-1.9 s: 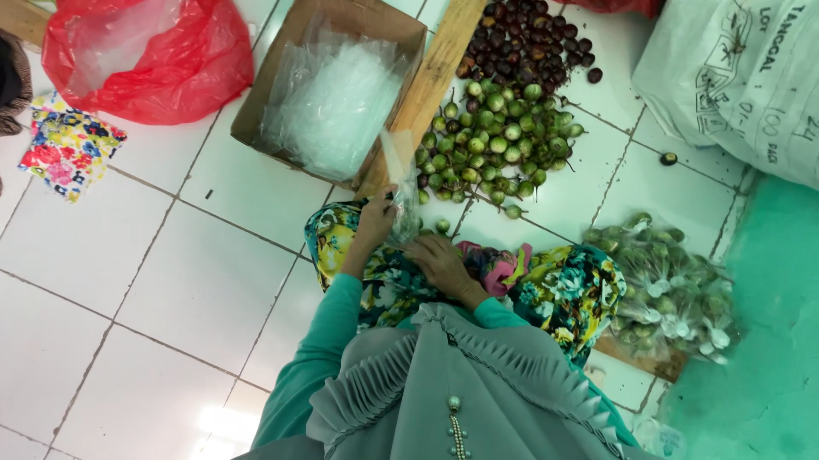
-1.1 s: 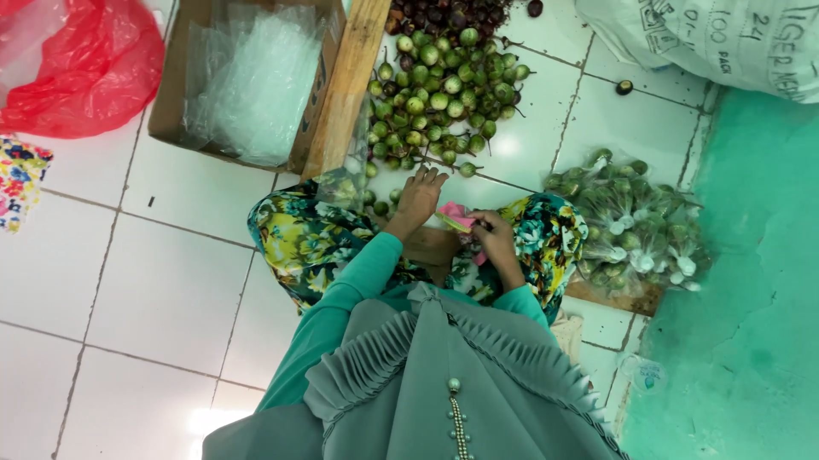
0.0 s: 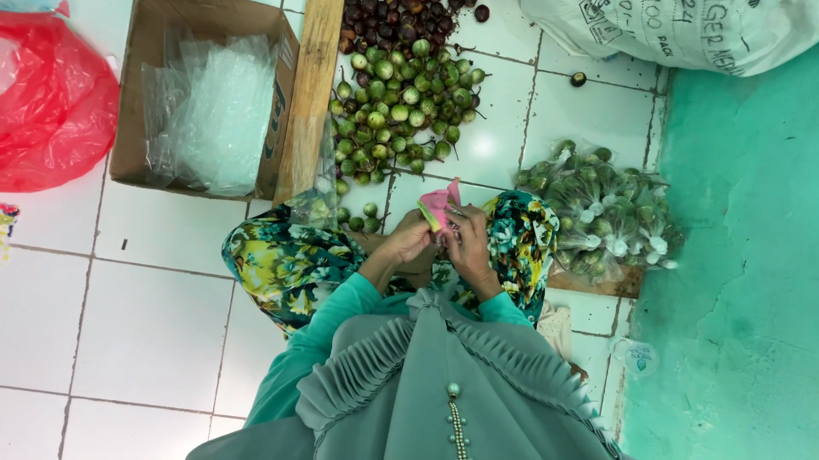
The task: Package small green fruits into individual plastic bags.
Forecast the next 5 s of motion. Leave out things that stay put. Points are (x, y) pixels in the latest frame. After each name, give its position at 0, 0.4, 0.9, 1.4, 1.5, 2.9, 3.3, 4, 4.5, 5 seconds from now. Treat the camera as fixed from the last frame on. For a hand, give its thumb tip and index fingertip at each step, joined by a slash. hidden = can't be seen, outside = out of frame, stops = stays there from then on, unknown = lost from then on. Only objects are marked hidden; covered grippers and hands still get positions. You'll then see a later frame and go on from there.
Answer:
clear plastic bag: (312, 181) (312, 181) (312, 181) (312, 181) (312, 181) (336, 174) (353, 192) (313, 188) (345, 146) (361, 147)
pink patterned cloth: (440, 208) (476, 206) (424, 221) (426, 240) (424, 224) (420, 243) (420, 243) (420, 243) (420, 243) (434, 222)
small green fruit: (439, 197) (442, 221) (423, 234) (413, 235) (399, 224) (409, 195) (361, 167) hidden hidden hidden
left hand: (447, 229)/(448, 218) (437, 217)/(449, 205) (425, 229)/(416, 209) (418, 226)/(411, 208) (401, 215)/(400, 202) (328, 145)/(326, 126) (360, 176)/(358, 173) (299, 175)/(297, 174) (334, 162)/(335, 152) (383, 225)/(375, 221)
right hand: (442, 227)/(444, 210) (488, 211)/(485, 196) (434, 203)/(442, 224) (421, 219)/(430, 223) (428, 214)/(439, 219) (424, 186)/(418, 190) (376, 157)/(376, 158) (314, 171)/(305, 158) (369, 135)/(365, 118) (417, 253)/(415, 235)

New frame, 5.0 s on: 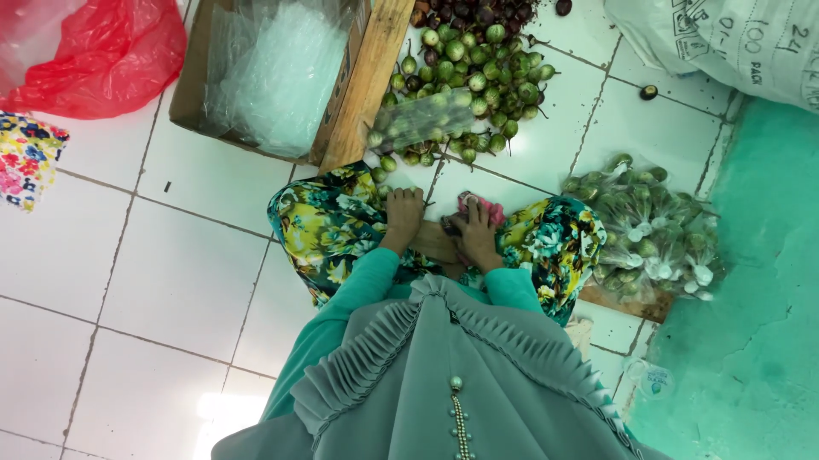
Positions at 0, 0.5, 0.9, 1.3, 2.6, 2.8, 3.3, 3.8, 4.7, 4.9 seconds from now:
clear plastic bag: (420, 121) (420, 121) (420, 121) (420, 121) (409, 129) (405, 125) (382, 117) (402, 105) stops
pink patterned cloth: (476, 211) (485, 221) (453, 243) (467, 230) (472, 220) (472, 220) (472, 220) (472, 220) (452, 223) (468, 212)
small green fruit: (424, 204) (434, 201) hidden hidden (505, 134) (484, 106) hidden hidden hidden hidden
left hand: (421, 206)/(414, 200) (435, 195)/(432, 194) (452, 221)/(458, 223) (465, 211)/(461, 207) (453, 128)/(464, 117) (445, 125)/(451, 116) (376, 113)/(374, 108) (414, 177)/(408, 178) (446, 208)/(445, 198) (455, 200)/(456, 191)
right hand: (452, 240)/(452, 220) (491, 208)/(495, 197) (451, 228)/(462, 210) (459, 210)/(460, 213) (511, 124)/(509, 119) (485, 103)/(481, 96) (387, 93)/(378, 89) (474, 112)/(465, 104) (447, 205)/(452, 193) (489, 184)/(487, 184)

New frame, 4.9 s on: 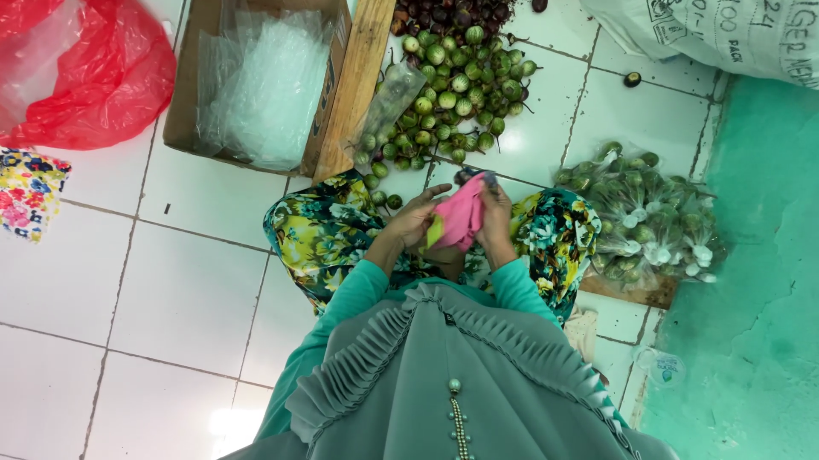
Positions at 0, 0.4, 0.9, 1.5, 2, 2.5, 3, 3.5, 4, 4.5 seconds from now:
clear plastic bag: (388, 109) (388, 109) (388, 109) (396, 94) (362, 129) (381, 136) (383, 134) (383, 134) (368, 143) (406, 177)
pink patterned cloth: (461, 211) (460, 203) (468, 213) (461, 214) (461, 214) (461, 214) (462, 213) (445, 241) stops
small green fruit: hidden hidden (449, 190) (455, 121) hidden hidden hidden hidden hidden hidden
left hand: (447, 200)/(449, 191) (458, 202)/(459, 211) (452, 192)/(432, 170) (407, 89)/(400, 91) (374, 116)/(368, 115) (374, 134)/(369, 122) (403, 205)/(404, 198) (400, 206)/(405, 190) (380, 175)/(341, 150) (429, 232)/(425, 186)
right hand: (479, 182)/(477, 181) (455, 212)/(457, 192) (468, 184)/(469, 176) (462, 110)/(463, 116) (367, 95)/(371, 101) (389, 117)/(386, 118) (471, 208)/(478, 189) (438, 163)/(442, 141) (361, 148)/(371, 144) (364, 171)/(373, 157)

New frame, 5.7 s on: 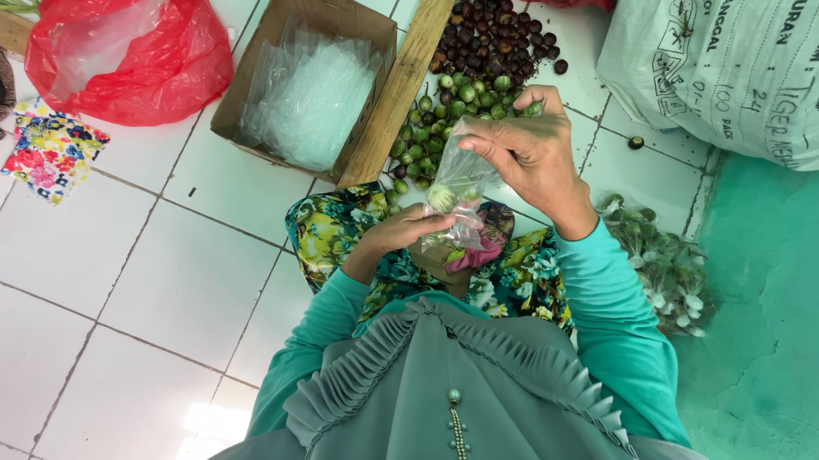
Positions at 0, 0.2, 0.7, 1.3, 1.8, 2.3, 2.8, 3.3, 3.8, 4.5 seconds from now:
clear plastic bag: (461, 185) (466, 182) (440, 193) (442, 213) (453, 220) (469, 235) (459, 232) (463, 228) (454, 251) (448, 258)
left hand: (454, 220)/(479, 225) (453, 242)/(464, 215) (478, 230)/(474, 221) (468, 244)/(478, 240) (461, 248)/(468, 248) (458, 236)/(454, 252) (453, 230)/(449, 245) (453, 231)/(450, 251) (460, 248)/(458, 254) (463, 247)/(460, 260)
right hand: (464, 145)/(464, 126) (463, 141)/(461, 126) (419, 179)/(416, 172) (437, 219)/(436, 182) (451, 216)/(454, 167) (482, 220)/(480, 178) (473, 246)/(467, 215) (495, 207)/(502, 204) (474, 245)/(475, 264) (473, 245)/(470, 247)

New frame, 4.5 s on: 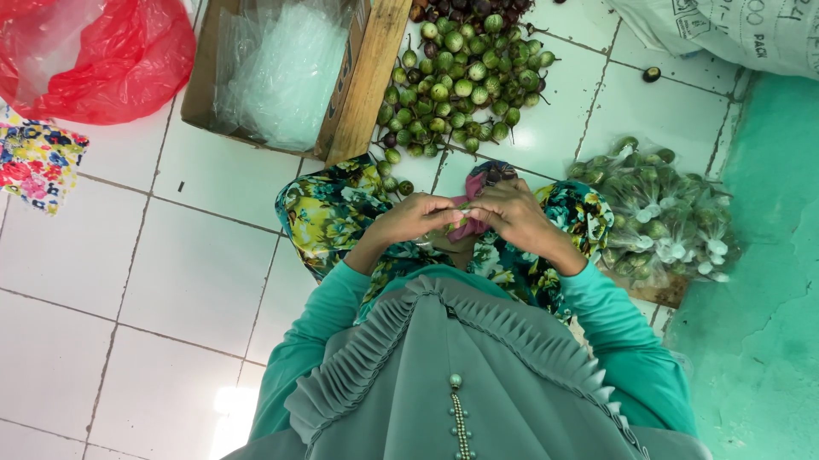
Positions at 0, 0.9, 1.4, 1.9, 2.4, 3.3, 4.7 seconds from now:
clear plastic bag: (445, 227) (429, 241) (454, 204) (484, 189) (599, 221) (655, 285) hidden
pink patterned cloth: (481, 192) (481, 192) (481, 192) (481, 192) (481, 192) (481, 192) (458, 196)
left hand: (459, 215)/(458, 229) (452, 207)/(455, 214) (450, 209)/(453, 176) (486, 190)/(472, 166) (597, 237)/(592, 201) (623, 281)/(615, 266) (451, 202)/(454, 195)
right hand: (470, 212)/(468, 214) (471, 205)/(456, 194) (489, 160)/(487, 154) (513, 188)/(489, 193) (599, 229)/(593, 239) (653, 283)/(668, 294) (467, 185)/(454, 176)

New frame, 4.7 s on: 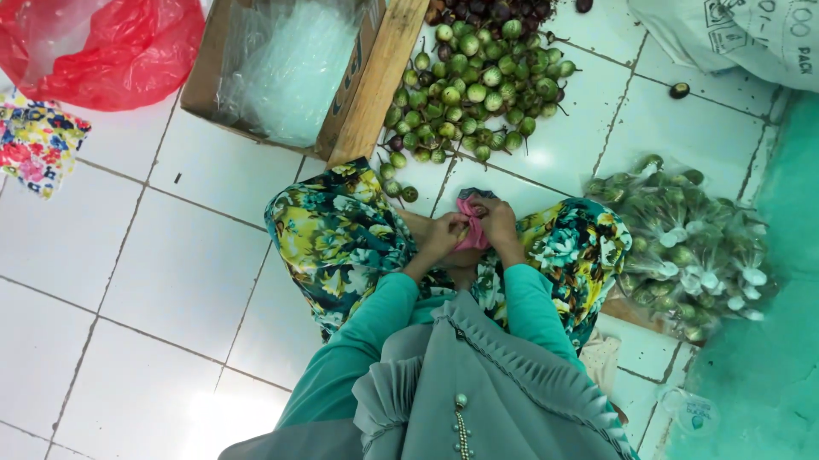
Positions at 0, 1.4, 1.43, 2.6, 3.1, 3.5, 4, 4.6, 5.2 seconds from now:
pink patterned cloth: (473, 218) (514, 208) (507, 212) (519, 217) (515, 204) stops
small green fruit: (457, 227) hidden hidden (453, 214) (474, 208) (473, 202) (477, 204) (477, 206) hidden
clear plastic bag: hidden hidden hidden hidden hidden hidden hidden (333, 120) (421, 196)
left hand: (464, 224)/(468, 218) (479, 215)/(461, 173) (480, 217)/(463, 171) (465, 220)/(443, 183) (446, 184)/(438, 161) (321, 88)/(310, 72) (307, 95)/(304, 83) (322, 127)/(331, 106) (370, 173)/(383, 156)
right hand: (482, 208)/(469, 198) (527, 195)/(520, 187) (506, 205)/(505, 192) (525, 205)/(531, 193) (478, 195)/(468, 192) (480, 189)/(471, 192) (481, 193)/(473, 190) (483, 187)/(471, 185) (486, 203)/(486, 199)

